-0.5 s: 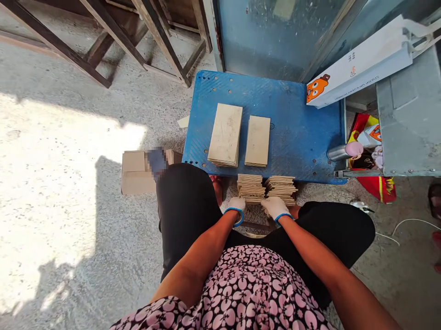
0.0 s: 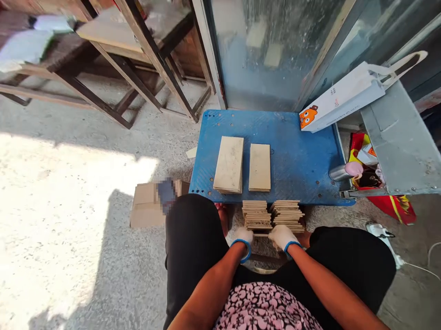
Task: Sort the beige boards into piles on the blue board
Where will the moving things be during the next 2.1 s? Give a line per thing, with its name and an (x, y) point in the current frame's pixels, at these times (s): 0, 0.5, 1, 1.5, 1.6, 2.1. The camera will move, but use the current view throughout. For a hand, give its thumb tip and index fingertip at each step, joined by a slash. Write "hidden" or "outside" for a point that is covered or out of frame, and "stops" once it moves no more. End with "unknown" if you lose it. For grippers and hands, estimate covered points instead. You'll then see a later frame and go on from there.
beige board: (260, 235) (260, 234) (262, 233) (266, 200) (262, 195) (267, 170)
right hand: (271, 237)/(270, 242) (268, 241)/(265, 241) (279, 228)/(279, 229) (281, 194)/(290, 184) (266, 199)/(273, 190) (274, 164)/(272, 168)

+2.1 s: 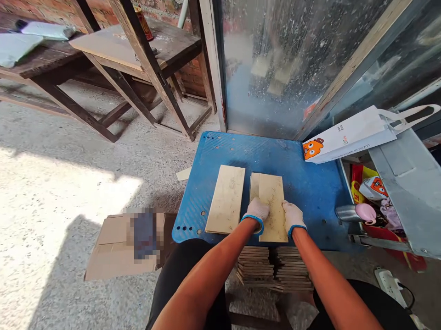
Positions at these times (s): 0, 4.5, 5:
beige board: hidden (273, 294) (282, 245)
left hand: (269, 209)/(265, 204) (259, 298)/(261, 301) (275, 212)/(273, 211)
right hand: (280, 200)/(277, 203) (280, 301)/(281, 297) (292, 232)/(281, 233)

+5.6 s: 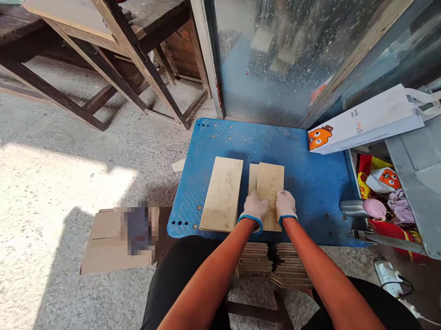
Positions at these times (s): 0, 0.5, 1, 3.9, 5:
beige board: (270, 195) (262, 192) (262, 189) (260, 194) hidden
beige board: hidden hidden hidden (271, 254) (260, 188)
left hand: (265, 201)/(261, 197) (261, 196)/(253, 193) (262, 195)/(254, 184) (263, 245)/(259, 245) (246, 174)/(244, 178)
right hand: (279, 189)/(275, 193) (270, 189)/(269, 193) (270, 189)/(272, 190) unknown

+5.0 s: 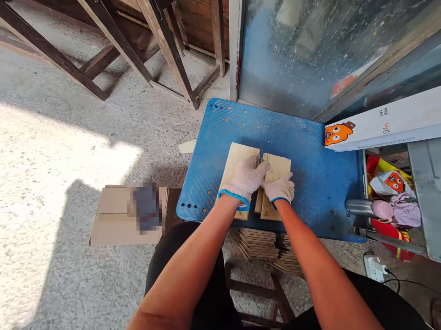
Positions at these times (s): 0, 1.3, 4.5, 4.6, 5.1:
beige board: (276, 180) (273, 181) (267, 168) (267, 168) hidden
beige board: hidden hidden (294, 198) (289, 189) (280, 182)
right hand: (259, 182)/(291, 175) (280, 187)/(277, 195) (294, 183)/(288, 188) (291, 181)/(285, 183) (281, 178)/(279, 183)

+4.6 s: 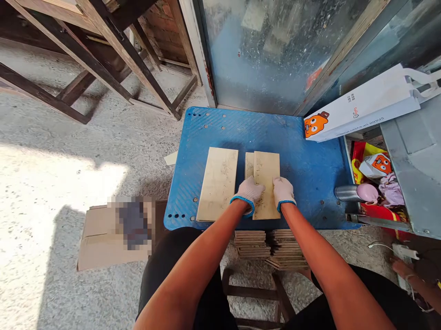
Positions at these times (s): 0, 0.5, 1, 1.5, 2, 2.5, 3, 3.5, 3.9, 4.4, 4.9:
beige board: (267, 185) (258, 179) (259, 179) (262, 189) (262, 189) (262, 189) (262, 189) (262, 189) (262, 189) hidden hidden
beige board: hidden hidden hidden hidden hidden (257, 265) (278, 271) (276, 225) (272, 206) (264, 181) (259, 181)
left hand: (262, 187)/(260, 184) (259, 184)/(246, 179) (261, 191)/(249, 184) (263, 202)/(256, 185) (253, 244)/(251, 232) (241, 279)/(244, 270) (269, 267)/(267, 271) (276, 205)/(266, 210) (269, 185)/(264, 187) (253, 187)/(255, 192) (250, 185)/(251, 193)
right hand: (276, 177)/(272, 180) (266, 175)/(266, 181) (266, 180)/(266, 181) (276, 253)/(276, 259) (270, 259)/(269, 249) (266, 279)/(265, 277) (293, 260)/(292, 259) (261, 234)/(289, 200) (256, 210)/(282, 183) (250, 182)/(276, 164) (246, 179)/(271, 166)

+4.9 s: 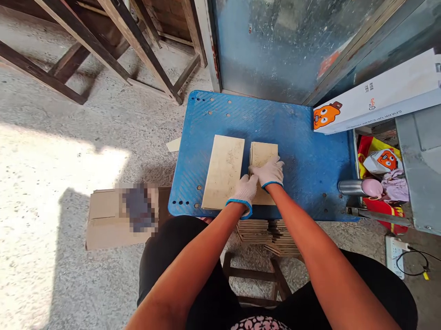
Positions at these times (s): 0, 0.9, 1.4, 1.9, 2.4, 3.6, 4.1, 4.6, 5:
beige board: hidden hidden hidden (255, 248) (264, 255) (272, 175) (266, 171) stops
left hand: (255, 176)/(256, 183) (275, 194)/(265, 183) (273, 202)/(266, 190) (273, 207)/(268, 196) (277, 213)/(274, 214) (265, 171)/(264, 164) (262, 171)/(249, 159) (258, 177)/(254, 172) (260, 182)/(255, 174)
right hand: (251, 169)/(276, 157) (271, 257)/(268, 244) (269, 258)/(266, 241) (266, 258)/(268, 259) (280, 255)/(276, 256) (278, 158)/(276, 159) (271, 160)/(275, 159) (280, 167)/(279, 170) (269, 174)/(271, 169)

